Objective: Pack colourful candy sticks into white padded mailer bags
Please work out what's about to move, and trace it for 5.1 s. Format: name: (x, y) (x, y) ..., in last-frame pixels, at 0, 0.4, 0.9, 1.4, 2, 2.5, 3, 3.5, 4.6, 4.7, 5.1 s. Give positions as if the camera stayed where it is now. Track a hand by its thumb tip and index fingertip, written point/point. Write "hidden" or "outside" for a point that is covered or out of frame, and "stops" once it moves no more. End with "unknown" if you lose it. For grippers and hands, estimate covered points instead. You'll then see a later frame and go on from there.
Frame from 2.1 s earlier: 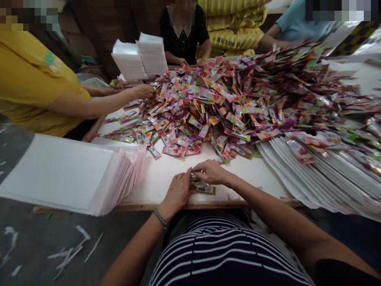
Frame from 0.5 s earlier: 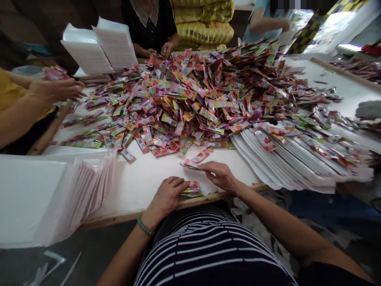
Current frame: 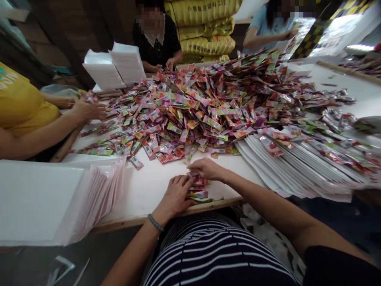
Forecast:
white padded mailer bag: (35, 203) (35, 203) (35, 203) (35, 203) outside (167, 166) (167, 161) (159, 165) (173, 187) (154, 193) (156, 195)
bunch of colourful candy sticks: (198, 189) (198, 185) (200, 187) (190, 186) (185, 189) (213, 161) (195, 171) hidden hidden hidden hidden
left hand: (194, 202)/(196, 179) (193, 202)/(195, 183) (194, 198)/(195, 183) (189, 190)/(189, 170) (37, 223)/(48, 203) (184, 178)/(186, 177) (191, 171)/(192, 170) (192, 170)/(194, 167) (163, 187)/(170, 187) (175, 200)/(180, 200) (193, 162)/(192, 162)
right hand: (194, 167)/(190, 166) (191, 168)/(193, 169) (193, 173)/(192, 172) (191, 195)/(184, 180) (198, 191)/(182, 184) (214, 168)/(209, 150) (198, 176)/(192, 172) (187, 176)/(187, 180) unknown

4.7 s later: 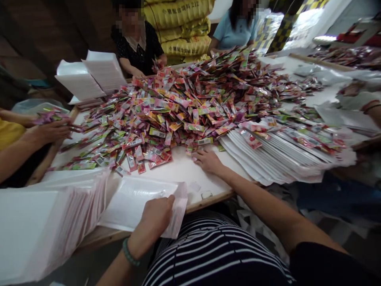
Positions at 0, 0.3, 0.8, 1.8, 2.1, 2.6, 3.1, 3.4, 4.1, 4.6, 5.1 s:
bunch of colourful candy sticks: hidden (200, 171) (202, 170) (207, 179) (211, 186) (217, 180) (204, 183) (205, 184) (208, 183) stops
left hand: (163, 208)/(170, 207) (177, 167)/(178, 167) (196, 169)/(199, 169) (193, 181)/(196, 176) (198, 186)/(200, 190) (207, 182)/(209, 181) (202, 191)/(200, 165) (206, 195)/(201, 174) (204, 192)/(207, 179) stops
right hand: (196, 163)/(194, 159) (204, 153)/(197, 151) (202, 154)/(200, 154) (210, 144)/(207, 144) (208, 164)/(206, 159) (212, 164)/(212, 165) (201, 167)/(197, 167) (208, 136)/(202, 135) (208, 149)/(205, 151) (201, 153)/(197, 152) (201, 158)/(198, 156)

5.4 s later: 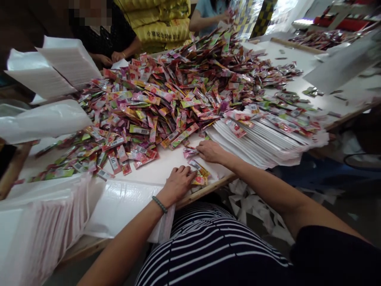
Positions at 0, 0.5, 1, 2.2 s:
white padded mailer bag: (129, 210) (129, 210) (134, 207) (132, 191)
bunch of colourful candy sticks: (197, 171) (189, 173) (180, 173) hidden
left hand: (195, 183)/(197, 172) (181, 182)/(185, 163) (158, 220)/(163, 212) unknown
right hand: (199, 154)/(198, 153) (189, 180)/(187, 165) (188, 179)/(177, 168) (156, 187)/(151, 183)

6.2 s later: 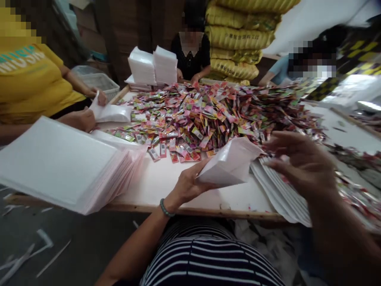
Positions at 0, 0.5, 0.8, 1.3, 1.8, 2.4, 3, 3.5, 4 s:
white padded mailer bag: (229, 164) (224, 196) (226, 200) (231, 205) (227, 199) (222, 207) (225, 212) (227, 212) (221, 217)
left hand: (217, 186)/(212, 160) (211, 167)/(210, 169) (221, 162)/(216, 163) (225, 161)/(222, 155) (221, 160)/(216, 158) (209, 174)/(208, 173) (206, 184)/(211, 183) (205, 190)/(211, 188) (200, 198)/(193, 182)
right hand: (259, 158)/(267, 132) (238, 165)/(233, 171) (244, 165)/(238, 171) (224, 154)/(219, 154) unknown

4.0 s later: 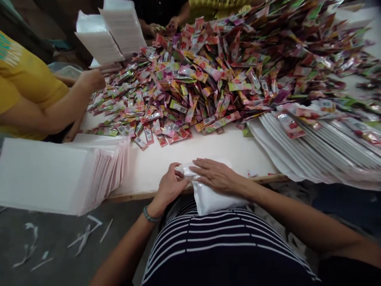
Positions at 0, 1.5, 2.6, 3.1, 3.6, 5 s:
bunch of colourful candy sticks: hidden hidden (176, 155) (180, 161) (182, 159) (188, 162)
left hand: (191, 179)/(183, 164) (190, 165)/(184, 160) (168, 164)/(172, 149) (162, 162)/(171, 161) (170, 165)/(176, 167) (184, 183)/(186, 153)
right hand: (197, 181)/(189, 172) outside (189, 156)/(187, 150) (202, 146)/(201, 148) (197, 151)/(193, 148) (205, 140)/(200, 137)

